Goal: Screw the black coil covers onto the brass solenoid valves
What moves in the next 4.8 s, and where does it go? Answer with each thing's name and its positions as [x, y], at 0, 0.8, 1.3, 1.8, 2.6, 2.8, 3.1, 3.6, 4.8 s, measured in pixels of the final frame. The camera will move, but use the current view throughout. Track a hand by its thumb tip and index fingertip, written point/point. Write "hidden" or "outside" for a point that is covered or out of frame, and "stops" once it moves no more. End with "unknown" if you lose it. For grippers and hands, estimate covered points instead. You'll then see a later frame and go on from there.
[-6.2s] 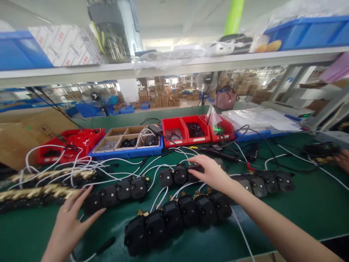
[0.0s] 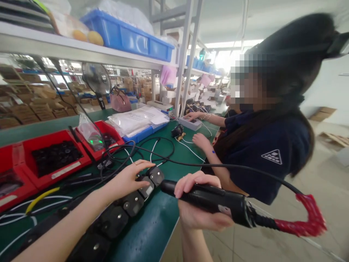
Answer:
black electric screwdriver: [210, 199] [189, 189] [188, 183] [180, 205] [182, 210] [181, 208] [178, 207] [179, 208] [146, 239]
left hand: [149, 182]/[156, 167] [154, 179]/[162, 166] [155, 179]/[162, 167] [139, 188]/[146, 174] [142, 190]/[150, 176] [142, 191]/[149, 177] [142, 191]/[150, 177] [142, 191]/[148, 174] [126, 211]/[131, 197]
right hand: [230, 217]/[197, 183] [201, 196]/[179, 179] [198, 190]/[177, 176] [200, 223]/[173, 197] [171, 202]/[167, 181] [181, 204]/[168, 194] [175, 211]/[170, 200] [179, 208]/[173, 196] outside/[142, 236]

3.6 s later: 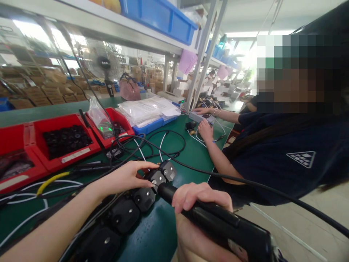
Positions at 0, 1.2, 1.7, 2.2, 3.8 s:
black electric screwdriver: [217, 223] outside outside outside outside
left hand: [154, 186]/[159, 169] [137, 206]/[140, 190] [125, 219]/[136, 190] [112, 232]/[131, 195] [115, 232]/[131, 200]
right hand: [220, 226]/[204, 204] outside/[171, 257] unknown

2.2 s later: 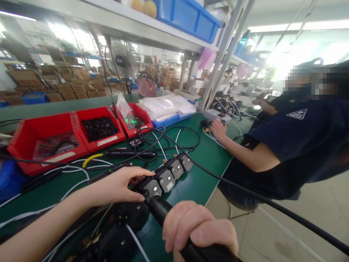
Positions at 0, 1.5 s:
black electric screwdriver: [188, 237] [170, 236]
right hand: [211, 247]/[196, 242] outside/[171, 253]

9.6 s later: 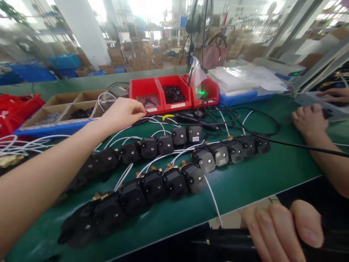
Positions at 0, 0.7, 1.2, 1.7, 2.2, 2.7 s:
left hand: [143, 113]/[144, 116] [111, 103]/[109, 105] [110, 102]/[105, 105] [151, 103]/[149, 103] [157, 107]/[154, 105] [151, 97]/[152, 99]

